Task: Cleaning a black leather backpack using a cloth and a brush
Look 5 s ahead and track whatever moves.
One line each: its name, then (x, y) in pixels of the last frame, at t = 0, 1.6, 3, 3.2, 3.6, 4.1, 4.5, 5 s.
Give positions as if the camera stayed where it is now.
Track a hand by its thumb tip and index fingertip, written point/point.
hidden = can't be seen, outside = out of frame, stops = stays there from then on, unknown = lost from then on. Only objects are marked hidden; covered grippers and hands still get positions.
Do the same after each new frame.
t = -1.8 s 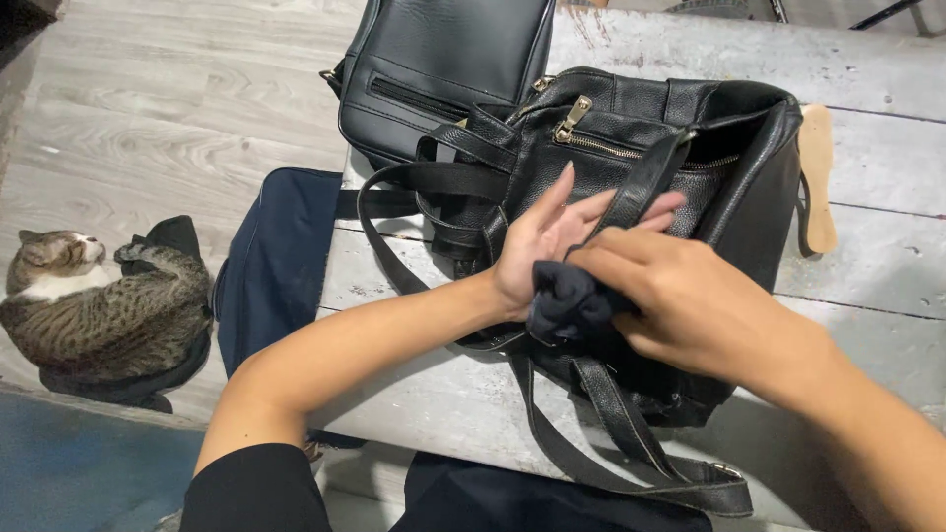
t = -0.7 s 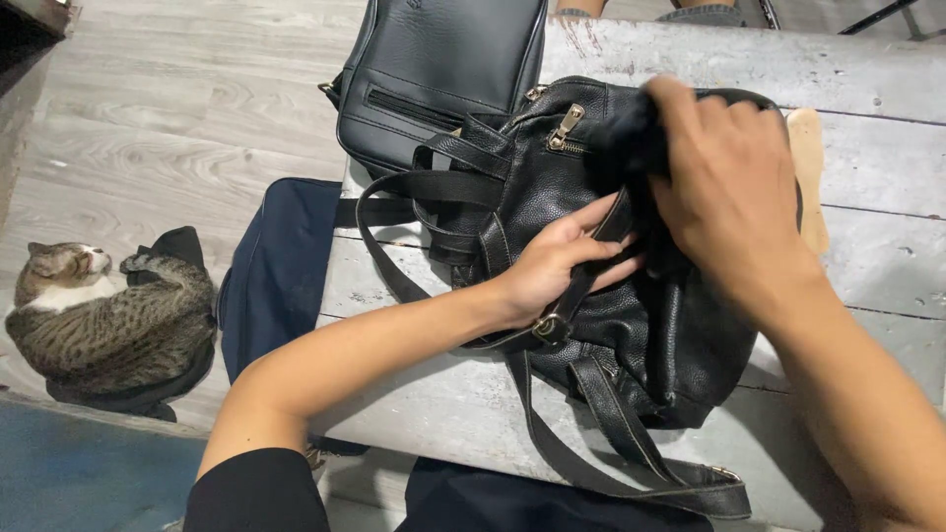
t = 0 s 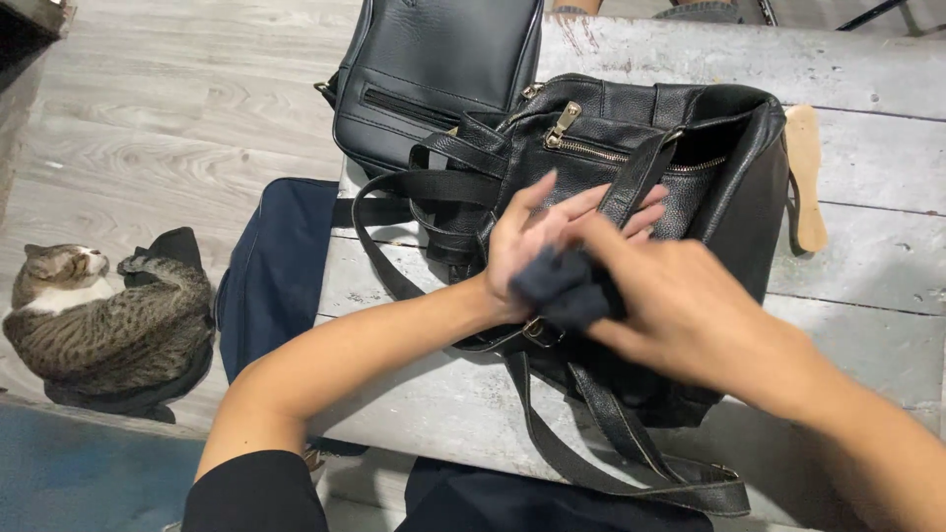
black leather backpack: (633, 236) (647, 244) (639, 246) (641, 249) (648, 248) (641, 248) (644, 253) (642, 255)
dark navy cloth: (565, 288) (901, 177) (862, 184) stops
wooden brush: (804, 177) (804, 177) (826, 171) (829, 173) (851, 155) (676, 161) (692, 147) (680, 149)
left hand: (555, 177)/(632, 192) (611, 229)/(600, 227) (614, 250)/(599, 187) (623, 204)/(626, 165) (659, 167)/(639, 193) (625, 165)/(638, 183) (633, 167)/(637, 204) (612, 148)/(574, 177)
right hand: (591, 326)/(572, 255) (891, 141)/(944, 82) (783, 186)/(832, 224) (786, 188)/(839, 217) (816, 174)/(879, 202) (668, 191)/(670, 170) (687, 187)/(708, 169) (670, 192)/(705, 152)

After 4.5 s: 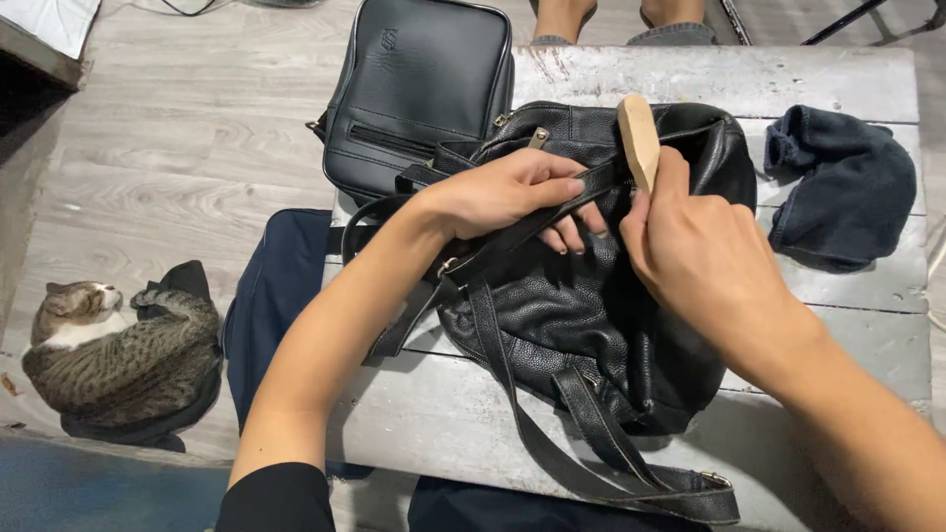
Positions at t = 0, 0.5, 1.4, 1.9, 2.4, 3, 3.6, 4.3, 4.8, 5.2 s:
black leather backpack: (606, 263) (601, 265) (607, 261) (604, 260) (602, 256) (594, 247) (590, 243) (592, 243) (587, 244) (584, 244)
wooden brush: (641, 163) (633, 164) (605, 197) (603, 194) (598, 182) (580, 199) (534, 232) (504, 253) (533, 209) (512, 232)
left hand: (587, 184)/(597, 217) (565, 167)/(532, 196) (558, 161)/(539, 173) (560, 170)/(542, 175) (549, 174)/(549, 191) (544, 163)/(537, 200) (543, 124)/(559, 164) (532, 129)/(572, 208) (531, 130)/(548, 180) (528, 126)/(568, 202)
right hand: (641, 200)/(660, 182) (626, 205)/(657, 167) (588, 253)/(625, 179) (592, 240)/(621, 175) (587, 235)/(614, 163) (582, 256)/(591, 177) (557, 290)/(540, 208) (536, 278)/(499, 235) (555, 222)/(530, 190) (552, 260)/(515, 215)

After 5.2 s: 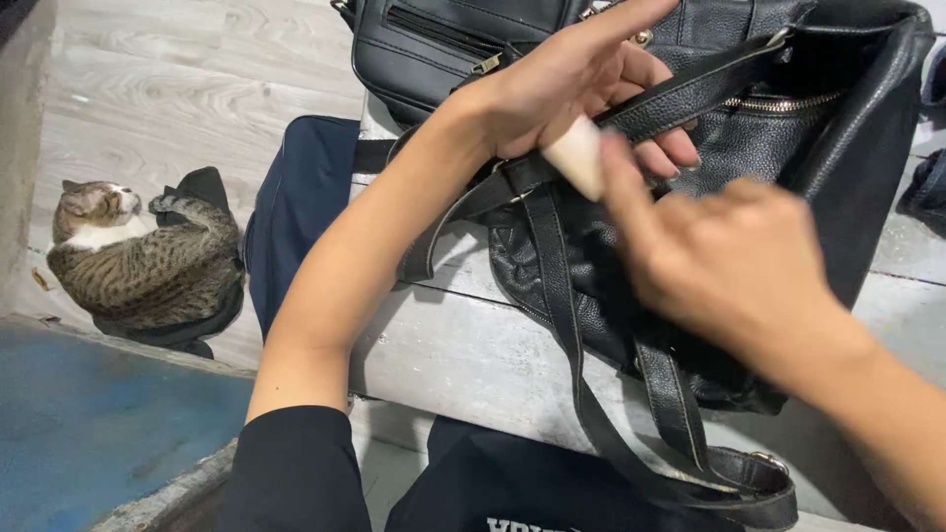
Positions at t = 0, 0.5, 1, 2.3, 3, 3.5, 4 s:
black leather backpack: (707, 192) (706, 192) (703, 191) (705, 193) (708, 195) (738, 156) (750, 156)
wooden brush: (585, 166) (580, 152) (554, 185) (547, 195) (884, 43) (887, 8) (793, 108)
left hand: (669, 6)/(687, 131) outside/(688, 124) outside/(696, 137) outside/(690, 108) (697, 51)/(673, 92) (729, 147)/(774, 109) (658, 206)/(695, 155)
right hand: (645, 207)/(606, 143) (658, 173)/(596, 128) (626, 222)/(568, 165) (626, 219)/(559, 181) (810, 141)/(910, 110) (841, 79)/(914, 47) (844, 49)/(863, 73)

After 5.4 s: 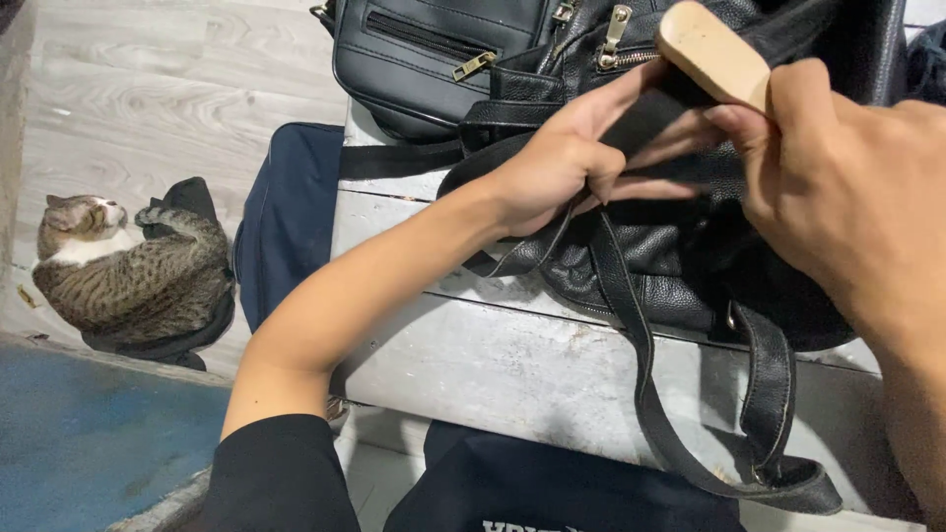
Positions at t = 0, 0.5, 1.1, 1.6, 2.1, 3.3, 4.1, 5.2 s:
wooden brush: (727, 66) (668, 121) (656, 150) (715, 79) (667, 126) (666, 129) (656, 151) (681, 104)
left hand: (604, 204)/(685, 56) (599, 198)/(688, 50) (643, 201)/(708, 41) (601, 205)/(673, 44) (619, 199)/(704, 37) (603, 197)/(709, 32) (595, 169)/(715, 26) (618, 39)/(728, 35)
right hand: (733, 96)/(799, 130) (699, 149)/(735, 143) (676, 176)/(725, 179) (722, 112)/(795, 138) (703, 145)/(749, 131) (688, 169)/(745, 169) (662, 184)/(727, 185) (693, 147)/(742, 110)

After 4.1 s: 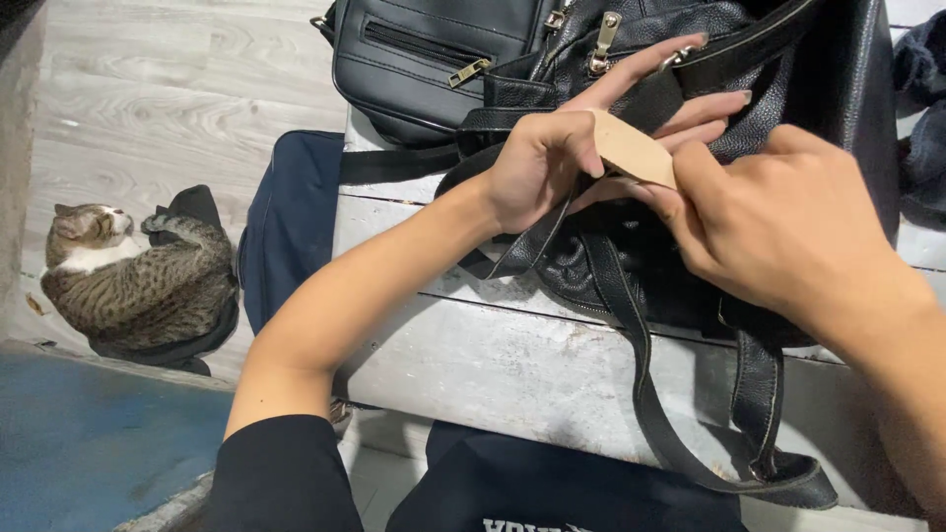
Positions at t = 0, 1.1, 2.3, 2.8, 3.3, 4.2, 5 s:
black leather backpack: (707, 157) (710, 159) (712, 158) (709, 160) (712, 158) (722, 156) (733, 165)
wooden brush: (643, 155) (665, 110) (641, 135) (660, 117) (595, 195) (711, 114) (775, 60)
left hand: (580, 173)/(693, 37) (599, 50)/(705, 44) (583, 43)/(679, 41) (583, 37)/(687, 31) (572, 30)/(687, 37) (672, 241)/(709, 188) (642, 162)/(654, 165)
right hand: (649, 187)/(712, 187) (677, 151)/(723, 115) (674, 168)/(713, 169) (687, 152)/(735, 171) (614, 224)/(660, 224) (700, 235)/(696, 153) (782, 141)/(848, 103)

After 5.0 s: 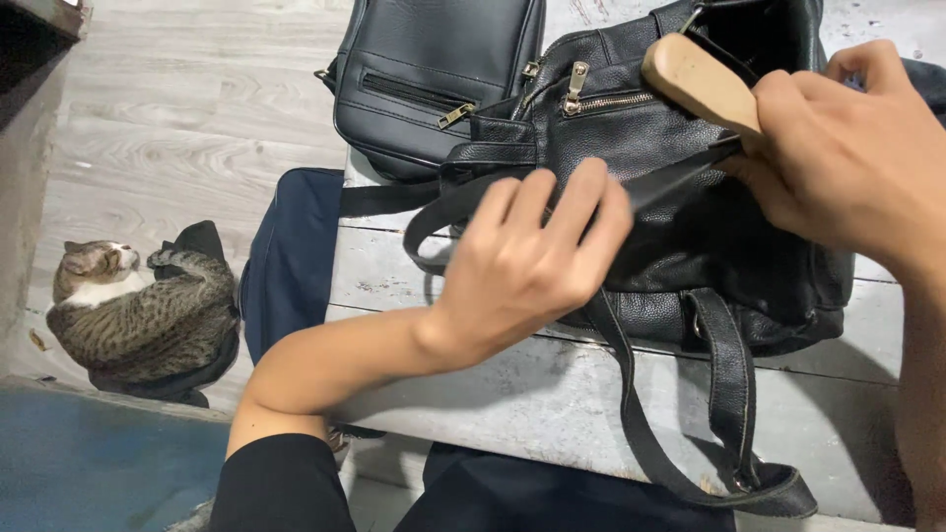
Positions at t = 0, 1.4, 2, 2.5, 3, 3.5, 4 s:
black leather backpack: (680, 185) (681, 181) (679, 182) (676, 182) (671, 181) (670, 182) (661, 185)
wooden brush: (717, 95) (699, 152) (643, 155) (679, 107) (656, 138) (607, 192) (671, 117)
left hand: (590, 182)/(602, 185) (646, 245)/(600, 306) (600, 191)/(633, 158) (589, 197)/(630, 107) (571, 218)/(624, 95) (552, 224)/(619, 75) (565, 223)/(603, 73)
right hand: (730, 163)/(781, 129) (718, 206)/(727, 169) (667, 192)/(725, 196) (693, 141)/(756, 172) (679, 171)/(747, 185) (627, 225)/(683, 230) (685, 154)/(742, 171)

